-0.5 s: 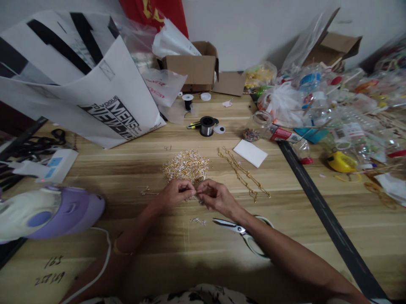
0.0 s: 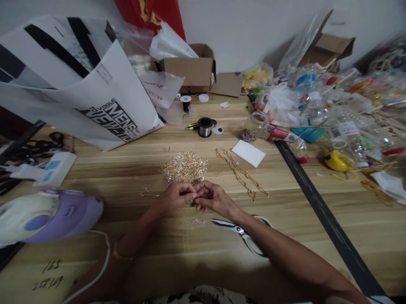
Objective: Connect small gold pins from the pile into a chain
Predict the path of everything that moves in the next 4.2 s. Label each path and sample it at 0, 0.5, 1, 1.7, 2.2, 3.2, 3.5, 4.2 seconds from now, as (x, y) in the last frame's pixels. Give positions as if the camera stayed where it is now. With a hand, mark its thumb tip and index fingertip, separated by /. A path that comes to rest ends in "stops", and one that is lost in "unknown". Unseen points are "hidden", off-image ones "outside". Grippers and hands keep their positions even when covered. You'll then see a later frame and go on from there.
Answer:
left hand: (198, 195)/(195, 200) (197, 196)/(194, 201) (195, 195)/(194, 199) (195, 195)/(193, 199) (192, 197)/(192, 201) (185, 180)/(185, 185) (177, 171)/(181, 171) (184, 174)/(188, 173)
right hand: (194, 201)/(196, 194) (194, 199)/(197, 197) (195, 199)/(197, 197) (196, 199)/(199, 200) (198, 201)/(197, 204) stops

